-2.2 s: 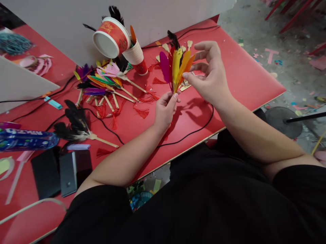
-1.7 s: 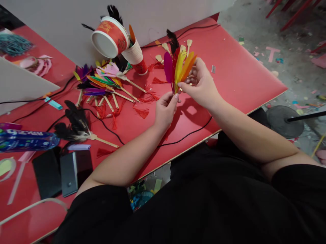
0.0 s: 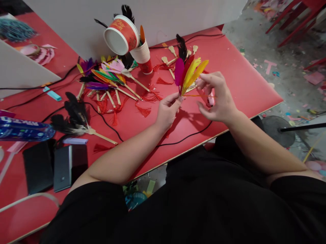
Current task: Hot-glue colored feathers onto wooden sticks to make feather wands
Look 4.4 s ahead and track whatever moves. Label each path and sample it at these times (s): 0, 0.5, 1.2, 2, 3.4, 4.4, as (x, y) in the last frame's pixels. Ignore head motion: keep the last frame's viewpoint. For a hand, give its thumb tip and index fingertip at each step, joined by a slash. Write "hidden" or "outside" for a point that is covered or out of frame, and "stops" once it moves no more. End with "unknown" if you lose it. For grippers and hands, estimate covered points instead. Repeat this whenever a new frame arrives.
purple, red and yellow feather wand: (185, 81) (181, 80) (184, 80) (183, 80) (184, 80) (179, 77)
orange feather: (195, 96) (198, 95) (202, 93) (203, 99) (204, 97) hidden

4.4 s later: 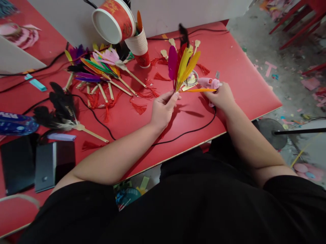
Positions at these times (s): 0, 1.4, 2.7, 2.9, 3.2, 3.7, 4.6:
orange feather: hidden (205, 70) (199, 70) (198, 69) (198, 69) (199, 70) (195, 75)

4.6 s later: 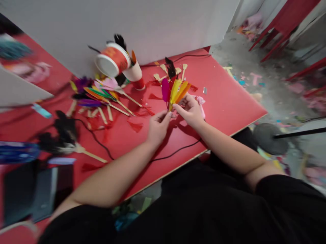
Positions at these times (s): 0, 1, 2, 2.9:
purple, red and yellow feather wand: (172, 97) (173, 97) (169, 94) (160, 80)
orange feather: (183, 93) (184, 94) (180, 88) (158, 61)
left hand: (176, 109)/(174, 115) (177, 110)/(175, 116) (171, 108)/(171, 110) (177, 114)/(166, 120)
right hand: (168, 102)/(176, 102) (169, 104)/(174, 103) (170, 100)/(174, 101) (167, 114)/(173, 108)

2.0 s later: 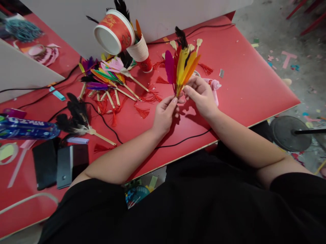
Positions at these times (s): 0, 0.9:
purple, red and yellow feather wand: (178, 78) (168, 60)
orange feather: (192, 70) (166, 33)
left hand: (180, 95)/(181, 97) (187, 102)/(174, 108)
right hand: (179, 86)/(184, 87) (176, 101)/(183, 95)

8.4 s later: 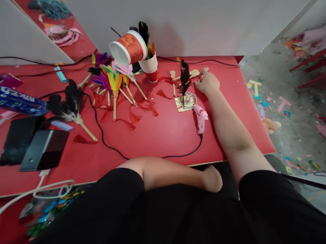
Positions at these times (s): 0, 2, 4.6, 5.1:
wooden stick with red tassel: (202, 75) (165, 111) hidden hidden
left hand: (217, 182)/(212, 185) (176, 106)/(168, 118) unknown
right hand: (196, 81)/(202, 76) (211, 160)/(213, 141) (152, 136)/(151, 130) (153, 135)/(145, 125)

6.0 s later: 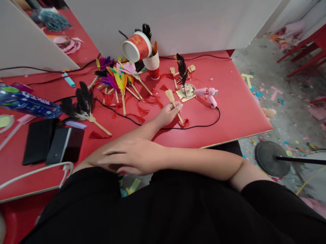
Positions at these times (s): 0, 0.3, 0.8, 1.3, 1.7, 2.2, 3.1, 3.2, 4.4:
wooden stick with red tassel: (175, 106) (175, 106) (177, 108) (172, 101) (164, 98) (167, 99) (168, 106) (165, 105) (166, 102)
left hand: (185, 104)/(177, 113) (186, 105)/(178, 113) (185, 108)/(179, 113) (185, 103)/(178, 110) (173, 101)/(169, 100) (175, 101)/(173, 102) (177, 101)/(174, 104) (177, 102)/(174, 106) (170, 91)/(174, 101)
right hand: (122, 165)/(104, 167) (141, 139)/(129, 136) unknown

